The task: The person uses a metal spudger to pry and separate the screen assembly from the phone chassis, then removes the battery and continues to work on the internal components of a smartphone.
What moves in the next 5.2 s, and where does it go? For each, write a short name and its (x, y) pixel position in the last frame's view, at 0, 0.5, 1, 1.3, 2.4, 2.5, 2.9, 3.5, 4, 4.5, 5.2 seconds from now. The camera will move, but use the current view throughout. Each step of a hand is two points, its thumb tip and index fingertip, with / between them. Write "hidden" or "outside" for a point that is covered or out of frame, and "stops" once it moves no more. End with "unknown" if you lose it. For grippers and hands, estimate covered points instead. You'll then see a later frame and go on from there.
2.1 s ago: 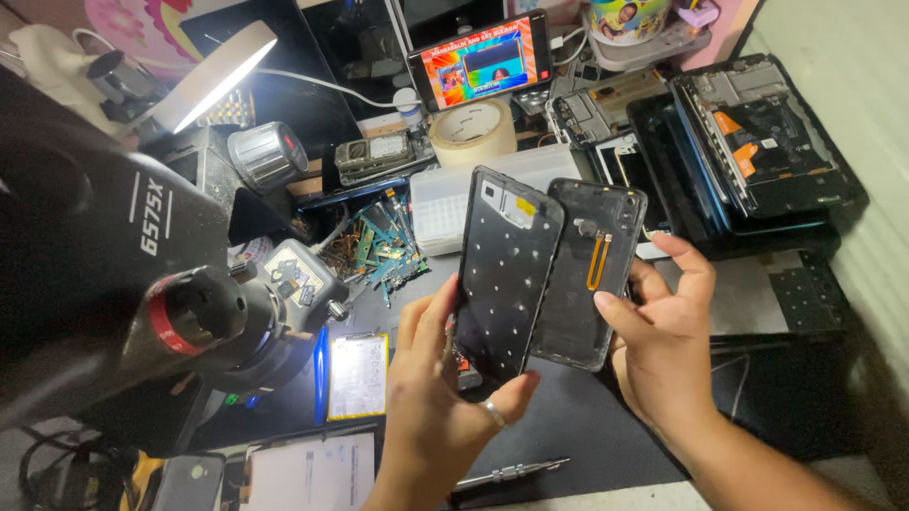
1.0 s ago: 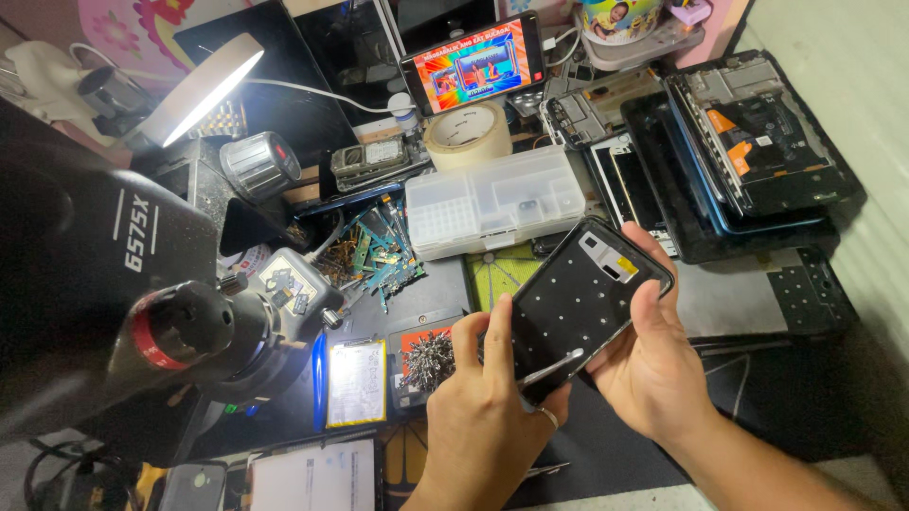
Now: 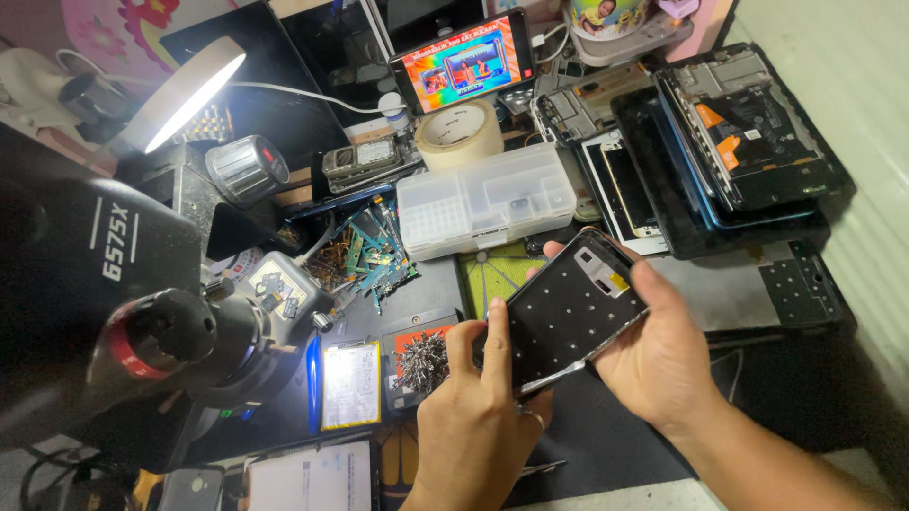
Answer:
black phone body with white dots: (565, 314) (467, 288) (511, 310) (581, 338) (600, 328) (598, 325) (597, 322) (585, 318) (575, 314) (574, 309) (558, 326)
black phone back cover with orange flex cable: (582, 324) (592, 290) (606, 277) (644, 278) (615, 333) (613, 330) (612, 327) (600, 321) (589, 318) hidden hidden
metal spudger: (545, 380) (414, 366) (452, 351) (491, 375) (542, 392) (541, 389) (539, 383) (533, 376) (530, 374) (571, 393) (565, 439)
left hand: (542, 403)/(491, 301) (509, 395)/(452, 297) (514, 407)/(514, 329) (559, 459)/(529, 334) (577, 420)/(520, 311) (576, 414)/(520, 308) (578, 412)/(520, 309) (583, 405)/(514, 308) (582, 404)/(512, 308) (551, 373)/(506, 306) (490, 375)/(494, 329)
right hand: (643, 260)/(585, 239) (703, 234)/(633, 212) (745, 244)/(661, 197) (787, 252)/(664, 195) (678, 328)/(621, 234) (673, 320)/(620, 235) (691, 311)/(620, 227) (637, 302)/(634, 231) (622, 293)/(618, 233) (645, 272)/(649, 233) (664, 271)/(643, 243)

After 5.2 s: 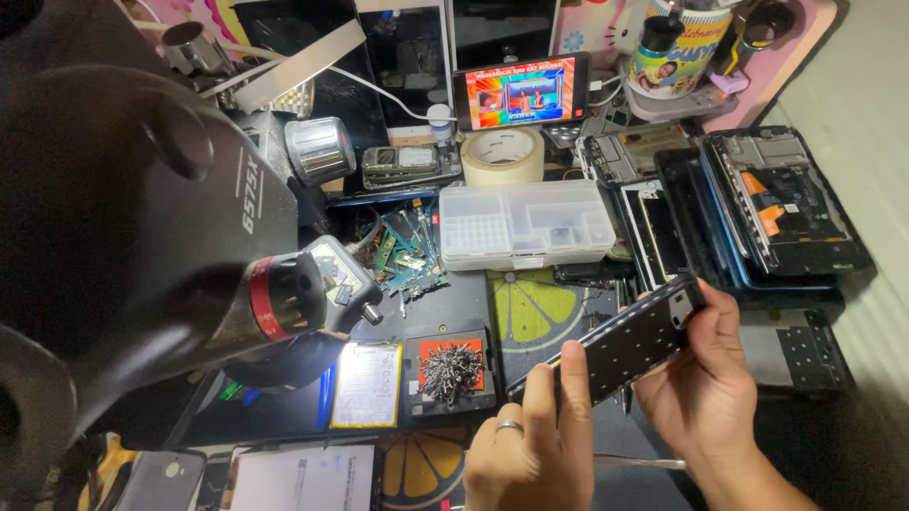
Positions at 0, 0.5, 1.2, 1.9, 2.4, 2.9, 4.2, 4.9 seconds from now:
black phone body with white dots: (614, 352) (605, 352) (624, 341) (604, 318) (605, 323) (610, 327) (631, 359) (633, 361)
metal spudger: (625, 460) (602, 444) (581, 415) (472, 345) (459, 336) (464, 337) (484, 363) (498, 383)
left hand: (546, 389)/(564, 345) (559, 406)/(550, 330) (582, 415)/(571, 305) (543, 369)/(512, 301) (524, 352)/(500, 298) (528, 349)/(505, 292) (554, 396)/(548, 354) (545, 384)/(539, 364)
right hand: (715, 316)/(696, 288) (688, 310)/(666, 295) (684, 280)/(660, 272) (682, 273)/(657, 266) (676, 291)/(643, 267) (680, 293)/(644, 273) (694, 332)/(684, 323) (699, 335)/(688, 330)

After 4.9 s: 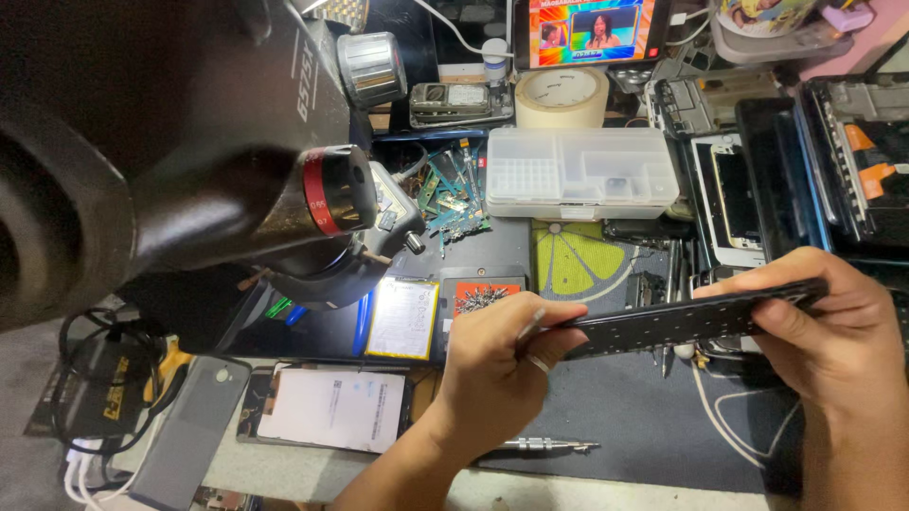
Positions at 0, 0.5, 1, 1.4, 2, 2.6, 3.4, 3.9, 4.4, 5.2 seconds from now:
black phone body with white dots: (679, 321) (660, 337) (657, 366) (650, 372) (665, 418) (639, 371) (633, 367) (631, 348) (641, 364) (635, 314)
black phone back cover with orange flex cable: (679, 305) (661, 330) (657, 364) (650, 372) (665, 417) (639, 358) (633, 353) (632, 328) (643, 344) hidden
metal spudger: (530, 328) (582, 407) (606, 446) (629, 444) (498, 378) (600, 374) (582, 377) (515, 338) (498, 415) (540, 360)
left hand: (580, 333)/(575, 312) (611, 356)/(589, 306) (611, 380)/(601, 353) (633, 407)/(622, 346) (618, 389)/(609, 376) (592, 385)/(592, 361) (598, 383)/(611, 327) (583, 358)/(583, 317) (597, 364)/(599, 336) (618, 368)/(622, 343)
right hand: (759, 301)/(747, 296) (697, 338)/(695, 320) (693, 371)/(685, 349) (679, 378)/(669, 356) (663, 423)/(676, 388) (664, 379)/(654, 341) (645, 366)/(640, 338) (680, 348)/(679, 311) (684, 350)/(686, 325) (700, 304)/(702, 292)

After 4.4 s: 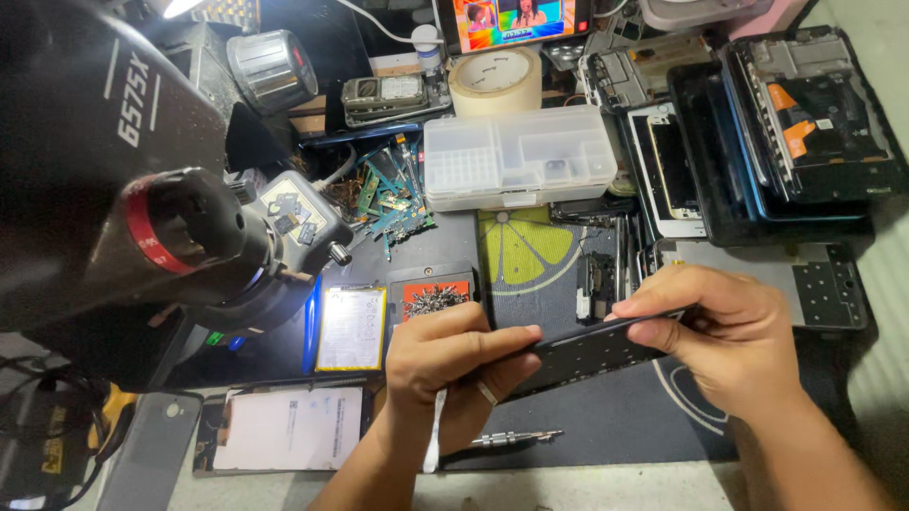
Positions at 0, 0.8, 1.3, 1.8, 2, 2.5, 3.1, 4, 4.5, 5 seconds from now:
black phone body with white dots: (582, 353) (575, 302) (558, 297) (589, 319) (575, 333) (574, 360) (585, 354) (584, 356) (574, 342) (593, 385)
metal spudger: (436, 426) (482, 362) (466, 341) (483, 369) (438, 350) (456, 405) (451, 382) (473, 394) (452, 385) (538, 477)
left hand: (536, 360)/(533, 332) (558, 361)/(563, 334) (537, 329)/(543, 310) (556, 351)/(550, 326) (523, 334)/(524, 284) (530, 337)/(526, 316) (558, 374)/(553, 336) (565, 367)/(556, 332) (539, 344)/(534, 315) (578, 397)/(568, 356)
right hand: (628, 333)/(626, 308) (638, 285)/(640, 273) (614, 286)/(615, 276) (611, 317)/(598, 287) (598, 329)/(582, 298) (591, 340)/(582, 290) (601, 353)/(593, 312) (589, 354)/(597, 333) (629, 324)/(612, 305) (615, 370)/(607, 350)

